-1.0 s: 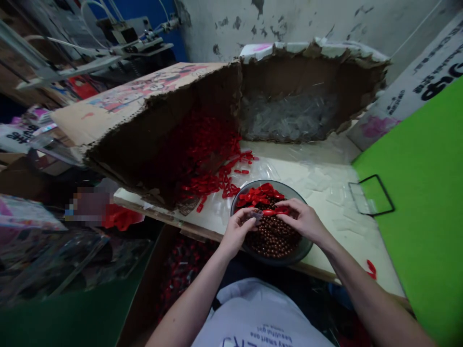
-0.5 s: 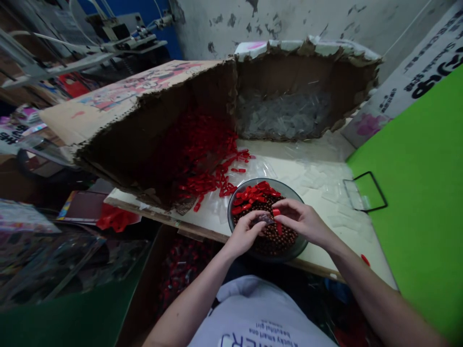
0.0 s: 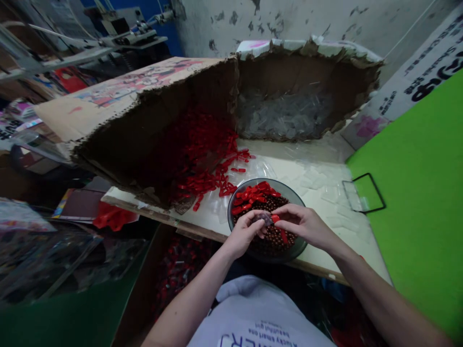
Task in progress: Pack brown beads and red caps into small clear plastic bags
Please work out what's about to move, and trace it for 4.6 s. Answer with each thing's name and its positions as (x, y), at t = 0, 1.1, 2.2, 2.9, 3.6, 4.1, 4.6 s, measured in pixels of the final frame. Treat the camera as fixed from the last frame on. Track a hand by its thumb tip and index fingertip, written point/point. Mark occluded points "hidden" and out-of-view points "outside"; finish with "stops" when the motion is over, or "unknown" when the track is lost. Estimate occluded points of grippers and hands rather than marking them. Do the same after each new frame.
small clear plastic container: (265, 220) (265, 225) (282, 243) (267, 225) (275, 231) (251, 234) hidden
red plastic cap: (275, 219) (274, 223) (295, 246) (272, 217) (284, 227) (258, 230) hidden
left hand: (266, 221)/(270, 214) (271, 227)/(274, 225) (296, 244)/(293, 250) (272, 217)/(271, 221) (274, 240)/(278, 216) (248, 241)/(251, 221) unknown
right hand: (277, 223)/(273, 217) (275, 228)/(270, 219) (300, 203)/(277, 194) (334, 201)/(329, 200) (285, 233)/(284, 219) (287, 232)/(280, 221) (340, 225)/(334, 217)

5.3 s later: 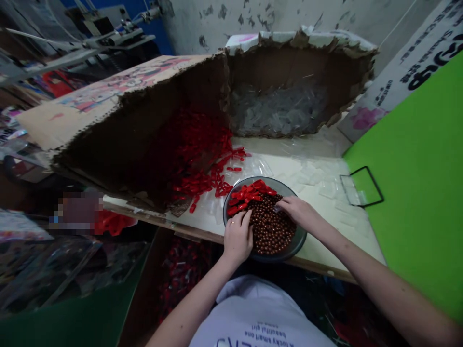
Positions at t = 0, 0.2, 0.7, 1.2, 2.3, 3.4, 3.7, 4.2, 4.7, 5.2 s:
small clear plastic container: (278, 207) (268, 211) (269, 215) (272, 206) (261, 211) (252, 194) (249, 192) (255, 199) (260, 212) (221, 215)
left hand: (250, 226)/(253, 211) (249, 227)/(252, 210) (247, 225)/(252, 211) (271, 219)/(270, 206) (258, 220)/(259, 213) (250, 205)/(249, 196) (247, 202)/(246, 194) (252, 205)/(251, 200) (258, 216)/(259, 211) (221, 220)/(219, 214)
right hand: (283, 209)/(275, 210) (272, 212)/(267, 216) (269, 221)/(265, 215) (274, 215)/(270, 195) (277, 216)/(274, 213) (253, 207)/(249, 202) (251, 208)/(247, 204) (271, 217)/(266, 216) (271, 212)/(263, 199) (257, 199)/(258, 197)

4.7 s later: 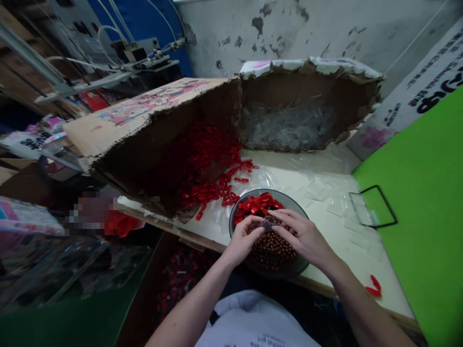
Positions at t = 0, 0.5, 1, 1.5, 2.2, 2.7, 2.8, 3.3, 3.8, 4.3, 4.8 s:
small clear plastic container: (267, 225) (228, 225) (258, 231) (273, 235) (270, 238) (273, 244) (278, 249) (278, 253) (242, 234) (261, 205) (264, 206)
red plastic cap: hidden (266, 207) (272, 212) (276, 225) (277, 233) (282, 239) (284, 242) (285, 249) (245, 226) (274, 197) (276, 195)
left hand: (265, 228)/(265, 223) (228, 230)/(226, 223) (256, 232)/(257, 228) (273, 236)/(274, 234) (273, 237)/(273, 234) (275, 242)/(271, 239) (281, 247)/(275, 243) (289, 249)/(282, 248) (250, 224)/(253, 226) (275, 210)/(261, 182) (275, 209)/(265, 182)
right hand: (277, 225)/(269, 212) (263, 211)/(264, 209) (273, 214)/(269, 211) (280, 233)/(275, 228) (277, 228)/(272, 225) (273, 208)/(267, 210) (268, 212)/(262, 214) (272, 213)/(258, 216) (322, 191)/(318, 193) (310, 199)/(307, 197) (305, 206)/(302, 203)

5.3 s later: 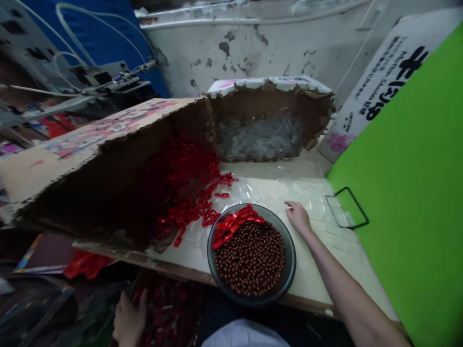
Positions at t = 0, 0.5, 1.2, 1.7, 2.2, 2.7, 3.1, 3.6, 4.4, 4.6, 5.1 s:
small clear plastic container: hidden hidden (297, 211) (277, 228) (252, 249) (254, 240) (251, 238) (249, 249) (247, 252) (246, 256) (229, 258)
left hand: (146, 285)/(128, 288) (219, 250)/(214, 232) (230, 250)/(232, 236) (231, 251)/(233, 240) (229, 251)/(234, 238) (242, 252)/(242, 236) (250, 251)/(251, 239) (246, 260)/(249, 246) (245, 265)/(246, 251) (247, 264)/(245, 258) (230, 263)/(231, 250)
right hand: (288, 209)/(284, 203) (278, 213)/(275, 209) (291, 211)/(293, 205) (266, 236)/(264, 242) (253, 253)/(249, 248) (256, 248)/(256, 233) (256, 249)/(254, 230) (255, 255)/(252, 240) (253, 261)/(251, 247) (250, 270)/(252, 257) (269, 242)/(269, 240)

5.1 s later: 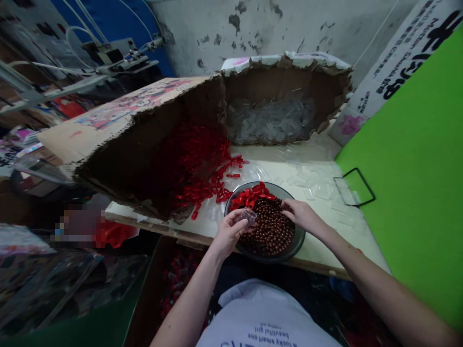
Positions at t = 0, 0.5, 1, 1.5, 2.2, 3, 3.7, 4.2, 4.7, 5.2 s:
small clear plastic container: (249, 219) (248, 215) (262, 215) (257, 221) (266, 228) (272, 245) (170, 243) hidden hidden hidden
red plastic cap: hidden (275, 195) (266, 207) (263, 217) (271, 223) (282, 245) (172, 236) hidden hidden hidden
small clear plastic container: hidden hidden hidden hidden hidden hidden (316, 192) (315, 191) (294, 201) (269, 212)
left hand: (251, 221)/(249, 214) (249, 217)/(248, 211) (264, 217)/(265, 211) (261, 221)/(264, 215) (271, 225)/(272, 227) (286, 246)/(280, 254) (177, 238)/(175, 241) (198, 236)/(186, 224) (250, 226)/(252, 211) (247, 224)/(250, 211)
right hand: (282, 212)/(281, 210) (271, 197)/(270, 196) (279, 214)/(269, 204) (277, 226)/(265, 214) (277, 205)/(263, 202) (272, 214)/(255, 214) (311, 190)/(311, 189) (309, 191)/(309, 186) (268, 214)/(265, 220) (268, 219)/(265, 214)

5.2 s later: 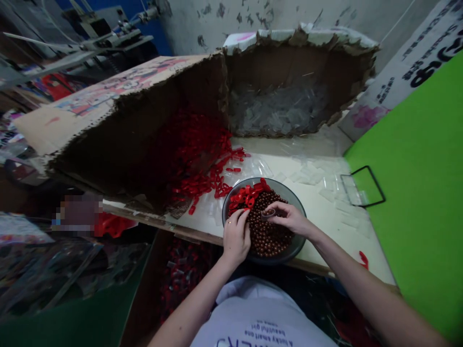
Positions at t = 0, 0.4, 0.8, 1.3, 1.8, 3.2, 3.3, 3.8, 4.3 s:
small clear plastic container: (269, 213) (269, 207) (266, 215) (263, 212) (260, 214) (248, 221) (254, 221) (259, 222) (263, 231)
red plastic cap: hidden hidden hidden hidden hidden (266, 207) (269, 209) (262, 212) (269, 222)
left hand: (245, 224)/(250, 210) (270, 218)/(268, 205) (264, 217)/(265, 213) (263, 217)/(262, 209) (257, 215)/(260, 210) (249, 221)/(250, 217) (257, 221)/(257, 218) (262, 223)/(265, 220) (265, 234)/(271, 231)
right hand: (269, 220)/(265, 214) (271, 215)/(269, 198) (274, 217)/(274, 211) (275, 208)/(268, 199) (267, 212)/(266, 207) (267, 207)/(264, 205) (272, 209)/(267, 205) (269, 217)/(264, 211) (270, 232)/(266, 227)

